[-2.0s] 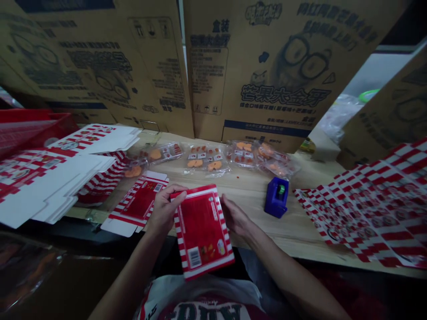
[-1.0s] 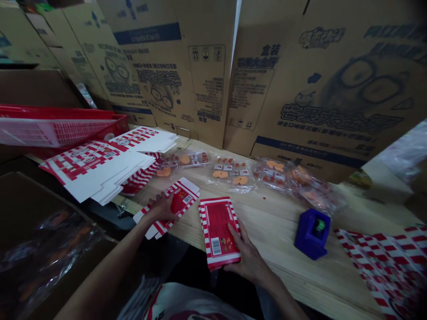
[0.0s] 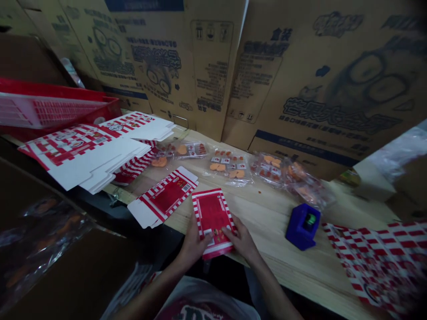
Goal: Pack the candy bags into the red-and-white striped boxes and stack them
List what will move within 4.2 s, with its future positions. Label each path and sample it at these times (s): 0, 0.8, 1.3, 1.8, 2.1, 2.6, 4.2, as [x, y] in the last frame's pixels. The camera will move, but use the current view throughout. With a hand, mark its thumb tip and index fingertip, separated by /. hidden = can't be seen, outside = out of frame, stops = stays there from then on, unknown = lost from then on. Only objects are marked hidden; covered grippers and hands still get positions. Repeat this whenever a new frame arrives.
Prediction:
red-and-white striped candy box: [214, 222] [225, 226] [217, 228] [210, 230] [218, 227] [226, 230] hidden
red-and-white striped candy box: [212, 221] [226, 218] [225, 225] [243, 222] [271, 220] [225, 232] hidden
left hand: [213, 232]/[199, 207] [199, 195]/[206, 203] [211, 215]/[207, 209] [204, 210]/[204, 206] [206, 213]/[205, 206] [208, 217]/[203, 207] unknown
right hand: [224, 227]/[225, 213] [237, 242]/[224, 225] [253, 230]/[250, 221] [272, 228]/[275, 218] [298, 204]/[299, 197] [255, 234]/[256, 230] unknown

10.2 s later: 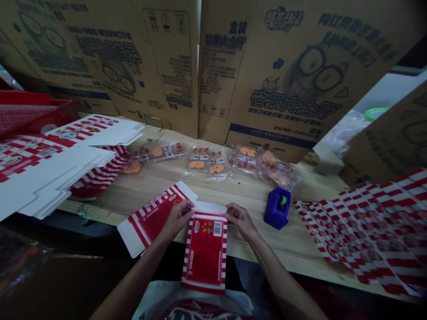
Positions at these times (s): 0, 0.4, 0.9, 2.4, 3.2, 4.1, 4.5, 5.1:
red-and-white striped carton: [206, 249] [204, 251] [206, 252] [198, 238] [185, 255] [179, 226] [180, 225] [174, 215]
clear bag of orange candy: [199, 159] [199, 159] [199, 159] [199, 159] [199, 159] [198, 155] [209, 172] [234, 211]
left hand: [196, 211]/[196, 208] [197, 212]/[195, 217] [197, 212]/[196, 217] [197, 200]/[195, 196] [215, 218]/[211, 218] [157, 214]/[151, 203] [173, 255]/[196, 213] [187, 231]/[187, 197]

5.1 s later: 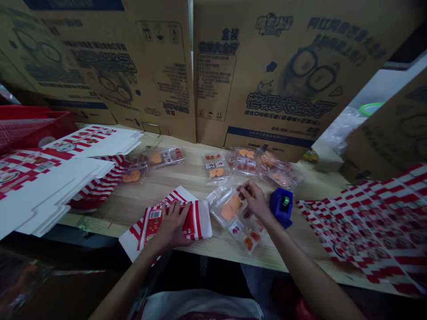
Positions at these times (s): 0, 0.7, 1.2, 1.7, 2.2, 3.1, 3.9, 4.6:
red-and-white striped carton: [177, 222] [179, 222] [180, 223] [180, 222] [179, 221] [204, 239] [219, 243] [215, 271]
clear bag of orange candy: [237, 216] [236, 230] [235, 226] [230, 221] [209, 221] [231, 226] [230, 205] hidden
left hand: [190, 238]/[189, 203] [198, 237]/[197, 201] [199, 242]/[198, 205] [198, 250]/[198, 207] [193, 236]/[193, 201] [199, 268]/[197, 225] [215, 253]/[201, 220] [207, 256]/[200, 222]
right hand: [241, 188]/[242, 189] [219, 211]/[207, 208] [214, 209]/[208, 211] [245, 212]/[248, 204] [211, 226]/[213, 219] [233, 225]/[226, 218] [234, 231]/[245, 231] [230, 238]/[230, 225]

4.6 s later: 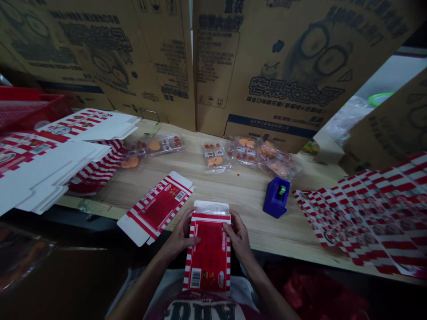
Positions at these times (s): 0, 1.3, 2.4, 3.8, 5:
red-and-white striped carton: [209, 251] [205, 250] [206, 250] [212, 251] [219, 258]
left hand: [202, 237]/[197, 207] [197, 213]/[194, 210] [198, 212]/[196, 218] [205, 217]/[202, 214] [216, 219]/[212, 219]
right hand: [225, 221]/[226, 211] [218, 215]/[219, 210] [220, 213]/[222, 219] [282, 203]/[278, 205] [251, 213]/[253, 217]

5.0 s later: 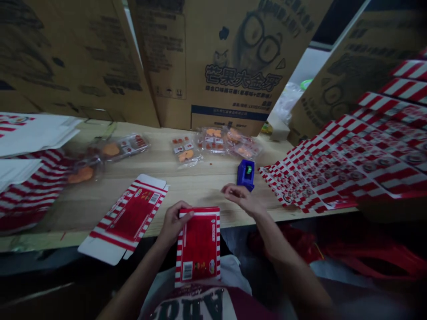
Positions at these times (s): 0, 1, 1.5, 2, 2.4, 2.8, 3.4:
red-and-white striped carton: [199, 246] [197, 252] [185, 246] [115, 233] [68, 224] stops
flat red-and-white striped carton: [128, 218] [128, 218] [128, 218] [137, 219] [165, 229] [164, 227] [162, 219]
left hand: [193, 212]/[190, 213] [193, 217]/[190, 217] [176, 244]/[177, 228] unknown
right hand: [225, 197]/[227, 200] [198, 221]/[202, 214] [194, 213]/[195, 214] [154, 238]/[146, 217] [171, 200]/[171, 196] [164, 196]/[167, 197] [179, 187]/[180, 173]

